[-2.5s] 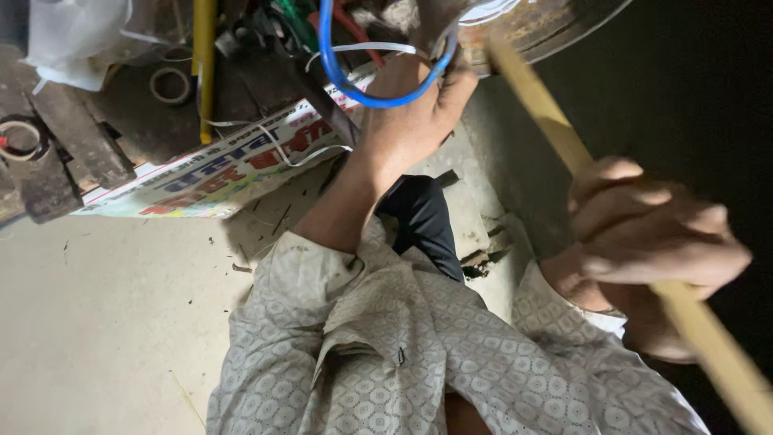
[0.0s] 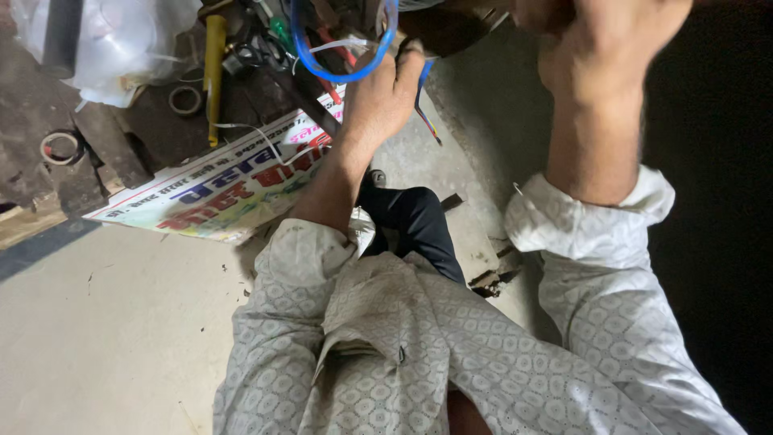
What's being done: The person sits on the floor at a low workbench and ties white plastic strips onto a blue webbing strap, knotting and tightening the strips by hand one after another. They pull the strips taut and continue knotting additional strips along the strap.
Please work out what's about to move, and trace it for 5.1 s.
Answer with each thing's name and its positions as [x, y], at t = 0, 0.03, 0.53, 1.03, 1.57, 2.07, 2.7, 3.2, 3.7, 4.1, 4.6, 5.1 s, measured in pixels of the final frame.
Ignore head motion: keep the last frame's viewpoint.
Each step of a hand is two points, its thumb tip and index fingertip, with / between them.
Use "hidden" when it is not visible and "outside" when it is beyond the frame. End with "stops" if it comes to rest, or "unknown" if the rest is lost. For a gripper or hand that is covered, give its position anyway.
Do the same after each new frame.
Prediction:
flat wooden stick: [639, 12] [642, 14] [667, 160] [682, 148] [282, 8] [311, 5] outside stops
long flat blue strap: [342, 79] [342, 79] [342, 79] [342, 79] [342, 79] [342, 79] [342, 79] [370, 30] [542, 193] [566, 380] [479, 233] [504, 207]
short stiff white plastic strip: [342, 43] [341, 43] [344, 23] [280, 117] [180, 207] [229, 285] [228, 56] [222, 97] [367, 252] [434, 255] [467, 230] [384, 82]
left hand: [422, 48]/[408, 62] [422, 49]/[409, 62] [422, 55]/[414, 44] [341, 123]/[339, 138] [239, 173]/[245, 190] [269, 211]/[269, 205] outside [405, 109]/[382, 64] [412, 195]/[418, 183] [491, 177]/[466, 196] [519, 172]/[500, 167] [491, 80]/[478, 84]
right hand: outside/[562, 27] outside/[562, 27] [670, 170]/[617, 159] [743, 167]/[658, 145] [337, 92]/[320, 64] unknown

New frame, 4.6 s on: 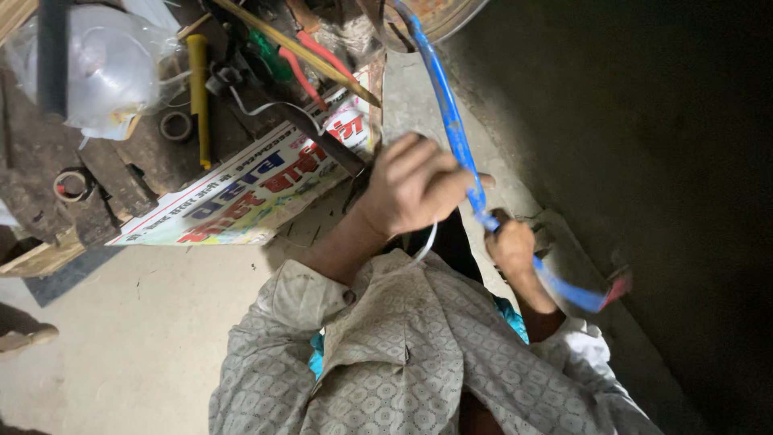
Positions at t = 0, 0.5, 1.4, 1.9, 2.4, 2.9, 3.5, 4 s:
long flat blue strap: [486, 220] [509, 191] [472, 107] [500, 68] [463, 90] [457, 136] [532, 128] [588, 137]
short stiff white plastic strip: [429, 242] [337, 101] [330, 92] [338, 127] [259, 110] [356, 110] [372, 178] [415, 130]
left hand: [479, 178]/[456, 176] [443, 84]/[433, 89] [429, 36]/[384, 41] [373, 14]/[353, 9] [344, 38]/[316, 20] [345, 36]/[315, 7] [332, 82]/[336, 43] [320, 46]/[330, 19]
right hand: [482, 219]/[482, 210] [583, 154]/[585, 154] [478, 129]/[472, 144] [521, 82]/[544, 95] [490, 96]/[520, 98] [463, 134]/[487, 119] [478, 147]/[472, 133] [465, 181]/[468, 173]

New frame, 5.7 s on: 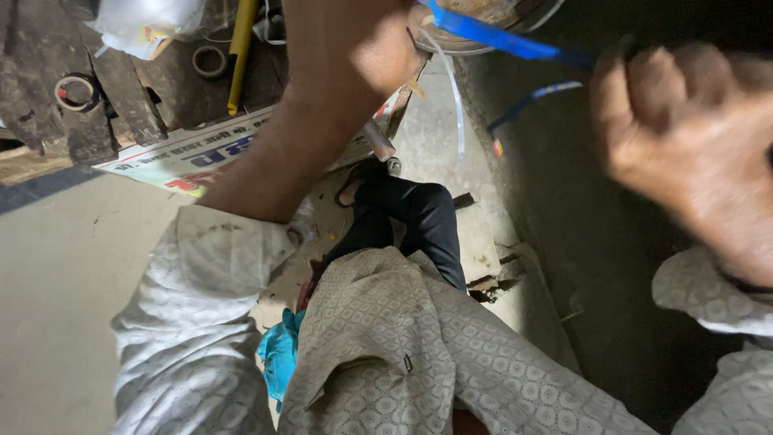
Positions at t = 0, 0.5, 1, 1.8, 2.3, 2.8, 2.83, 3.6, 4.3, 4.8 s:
long flat blue strap: [543, 53] [545, 61] [488, 111] [461, 131] stops
short stiff white plastic strip: hidden [455, 96] [411, 131] [297, 232] [323, 239] [288, 232] [288, 233] [291, 231] [334, 192] [342, 152]
right hand: [636, 90]/[629, 60] [595, 89]/[597, 75] [491, 140]/[511, 141] [348, 239]/[333, 199] [327, 182]/[316, 185] [401, 149]/[395, 167] [402, 149]/[399, 167] [400, 145]/[404, 159] [341, 199]/[338, 193] [365, 137]/[363, 148]

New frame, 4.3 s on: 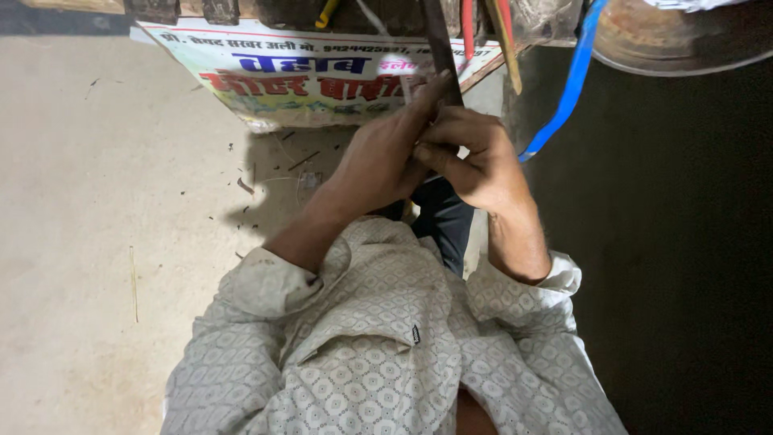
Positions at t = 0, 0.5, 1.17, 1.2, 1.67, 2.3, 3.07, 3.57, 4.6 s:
short stiff white plastic strip: [420, 143] [439, 105] [442, 116] [446, 116] [431, 127] [426, 185] [468, 169] [493, 167] [464, 149]
left hand: [432, 159]/[442, 71] [413, 115]/[418, 102] [418, 120]/[420, 114] [419, 122]/[422, 114] [394, 126]/[395, 129] [365, 130]/[359, 126] [459, 182]/[499, 116] [482, 169]/[489, 162] [449, 156]/[458, 154]
right hand: [424, 153]/[425, 146] [465, 98]/[457, 109] [477, 112]/[471, 117] [477, 111]/[473, 115] [463, 138]/[481, 147] [464, 166]/[469, 179] [464, 167]/[469, 160] [501, 170]/[520, 165] [477, 143]/[487, 143]

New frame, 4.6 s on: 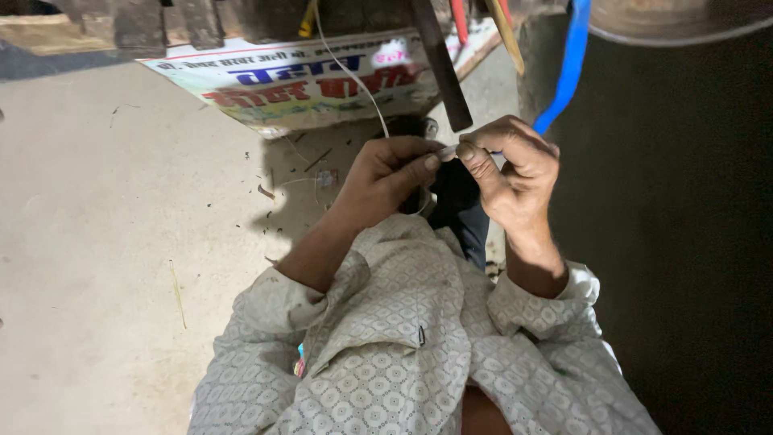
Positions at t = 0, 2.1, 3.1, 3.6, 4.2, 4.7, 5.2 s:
short stiff white plastic strip: [447, 152] [459, 137] hidden hidden [640, 113] [524, 139] [541, 212]
long thin white plastic strip: [360, 85] hidden hidden hidden outside [444, 345] [502, 294]
hammer with dark handle: [440, 60] [440, 60] [412, 44] [396, 33] stops
right hand: [457, 146]/[468, 145] [487, 141]/[488, 122] [392, 148]/[392, 86] [450, 214]/[448, 182] [612, 147]/[649, 109] [507, 182]/[510, 152] [556, 197]/[574, 189]

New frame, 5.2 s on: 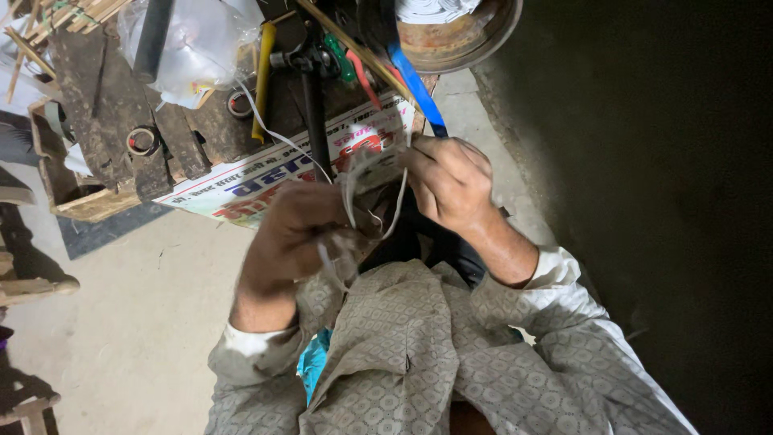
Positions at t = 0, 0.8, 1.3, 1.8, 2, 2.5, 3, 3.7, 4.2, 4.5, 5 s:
long flat blue strap: [429, 109] [429, 109] [429, 109] [429, 109] [469, 158] [486, 121] [506, 90] [483, 129] [483, 129] [515, 166] [494, 52]
short stiff white plastic strip: [405, 175] [540, 168] [548, 168] [536, 153] [544, 173] [577, 222] [591, 174] [515, 239] [591, 174] [597, 137] [581, 111]
long thin white plastic strip: [344, 199] [365, 89] [379, 110] [399, 87] [403, 83] [407, 106] [404, 71] [416, 121] [404, 140] [415, 128] [418, 99]
left hand: [351, 238]/[360, 222] [385, 61]/outside [404, 102]/[401, 86] [412, 70]/[423, 98] [413, 67]/[430, 92] [405, 62]/[416, 92] [420, 51]/[418, 70] [434, 82]/[420, 107] [464, 128]/[460, 112] [507, 143]/[509, 117] [530, 115]/[523, 109]
right hand: [413, 165]/[410, 155] [513, 138]/[511, 117] [508, 144]/[502, 128] [497, 145]/[476, 133] [505, 166]/[483, 148] [524, 173]/[528, 151] [550, 117]/[561, 90] [477, 197]/[483, 176] [534, 145]/[528, 124] [534, 108]/[528, 85] [514, 84]/[505, 68]

